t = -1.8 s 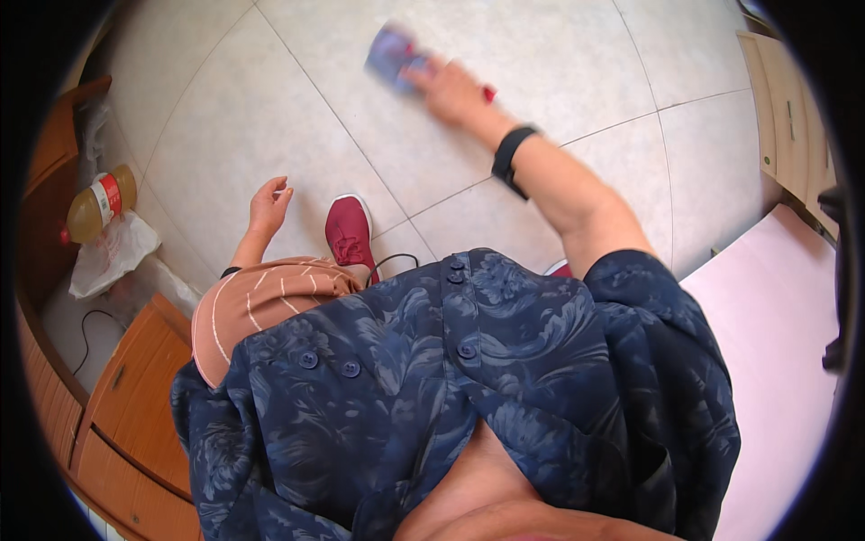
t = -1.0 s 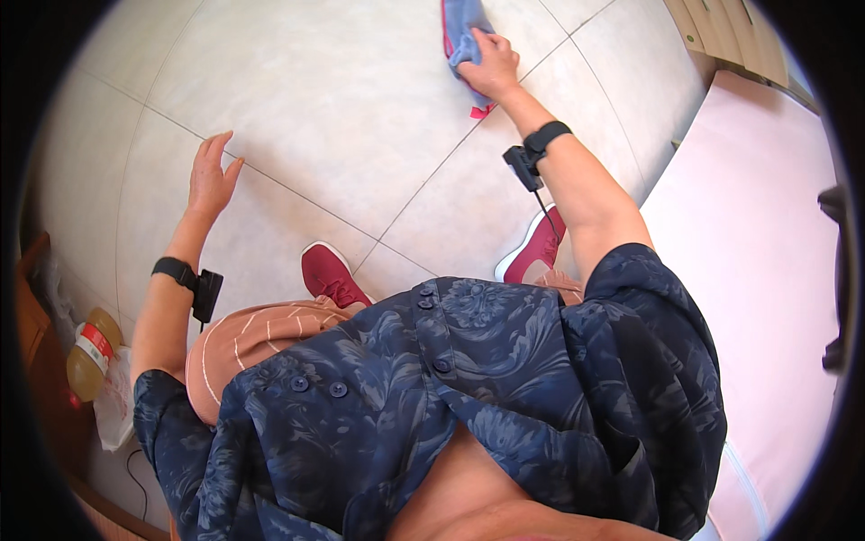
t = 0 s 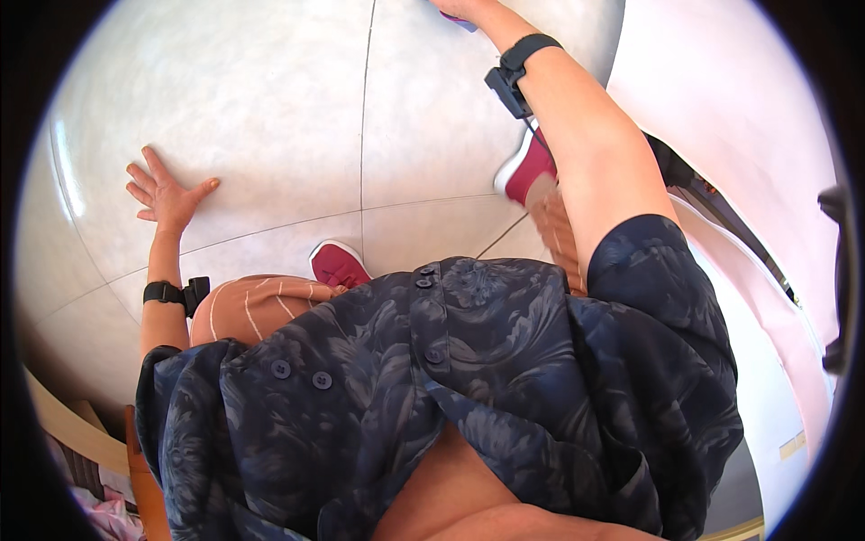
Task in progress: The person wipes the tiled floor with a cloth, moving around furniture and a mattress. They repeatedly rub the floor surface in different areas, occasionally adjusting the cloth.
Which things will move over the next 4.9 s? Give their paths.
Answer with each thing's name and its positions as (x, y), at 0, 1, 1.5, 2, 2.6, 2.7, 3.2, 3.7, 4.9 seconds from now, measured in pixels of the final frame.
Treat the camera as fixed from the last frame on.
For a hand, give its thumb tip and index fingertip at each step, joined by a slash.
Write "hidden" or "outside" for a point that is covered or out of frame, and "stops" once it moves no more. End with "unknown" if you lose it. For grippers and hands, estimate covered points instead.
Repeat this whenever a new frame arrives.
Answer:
blue cloth with pink trim: (458, 20) (536, 20) (447, 43) (576, 46) (313, 176) (329, 123) outside outside (203, 227)
left hand: (212, 181)/(146, 148) (179, 189)/(129, 150) (176, 192)/(126, 152) (175, 193)/(124, 155) (182, 182)/(126, 156) (192, 189)/(135, 175) (204, 208)/(155, 186) (188, 196)/(142, 172) (235, 292)/(190, 274)
right hand: outside (519, 23)/(525, 3) (483, 60)/(466, 50) (551, 63)/(576, 53) (351, 176)/(326, 182) (365, 114)/(337, 111) outside outside (220, 197)/(203, 211)

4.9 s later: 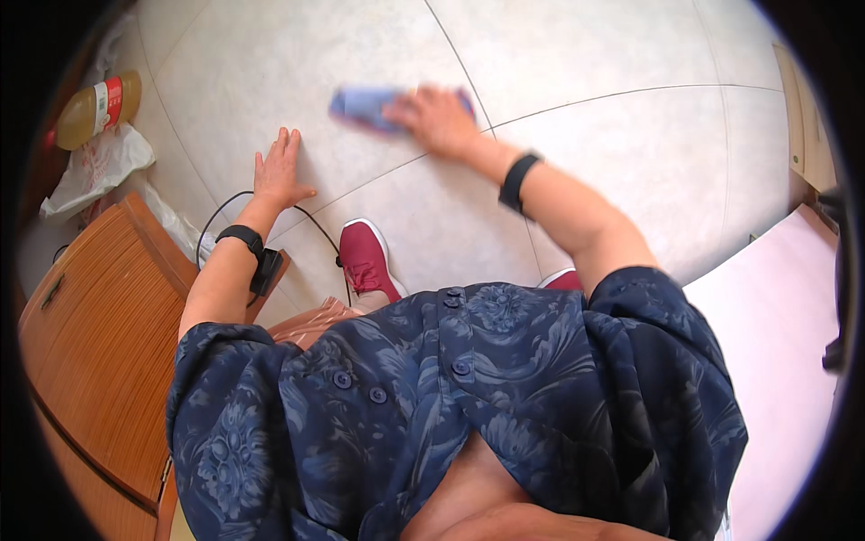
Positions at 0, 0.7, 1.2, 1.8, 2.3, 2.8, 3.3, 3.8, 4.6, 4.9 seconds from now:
blue cloth with pink trim: (374, 108) (489, 97) (486, 100) stops
left hand: (307, 192)/(294, 129) (392, 90)/(374, 83) (391, 90)/(376, 80) (378, 86)/(362, 80) (388, 90)/(364, 79) (390, 90)/(367, 80) (385, 91)/(360, 81) stops
right hand: (419, 109)/(392, 99) (515, 133)/(508, 104) (511, 137)/(505, 107) stops

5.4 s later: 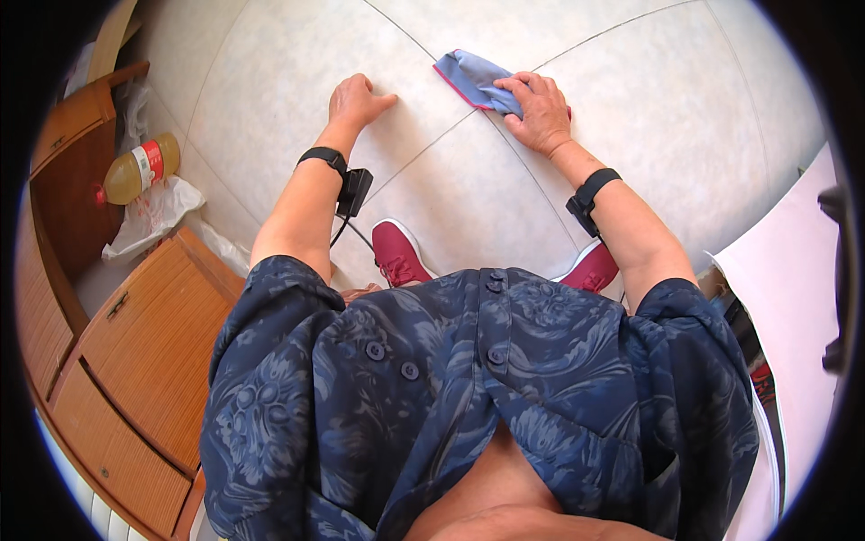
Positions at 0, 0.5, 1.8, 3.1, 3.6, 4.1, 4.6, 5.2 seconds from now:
blue cloth with pink trim: (478, 83) (477, 83) (457, 182) (484, 117) (497, 108) (484, 96) (574, 86) (520, 21)
left hand: (392, 95)/(367, 92) (391, 93)/(368, 94) (347, 147)/(316, 130) (446, 117)/(443, 120) (424, 112)/(432, 109) (403, 113)/(396, 109) (366, 110)/(355, 102) (377, 179)/(340, 117)
right hand: (513, 112)/(499, 85) (512, 111)/(498, 84) (481, 182)/(459, 170) (520, 95)/(518, 67) (552, 78)/(549, 72) (476, 115)/(495, 72) (592, 95)/(590, 59) (516, 54)/(534, 15)

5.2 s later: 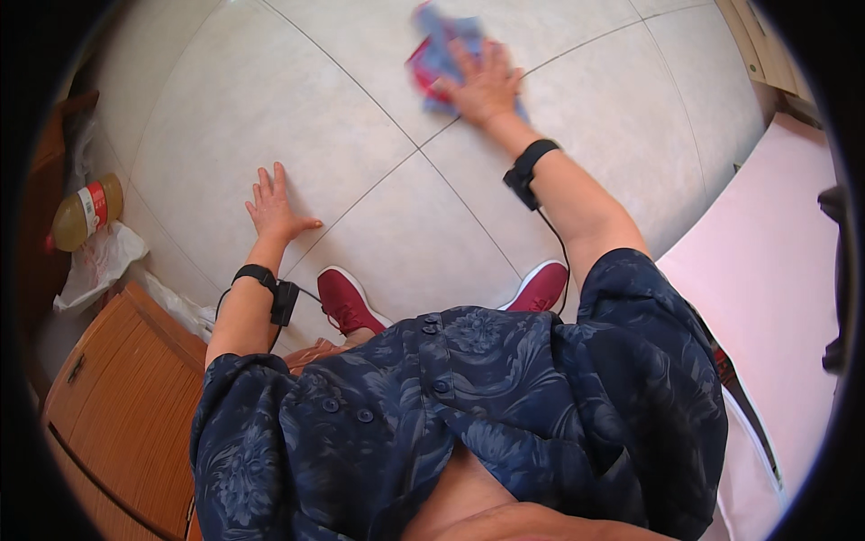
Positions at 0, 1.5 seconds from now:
blue cloth with pink trim: (450, 61) (578, 34)
right hand: (445, 93)/(464, 54) (588, 41)/(580, 17)

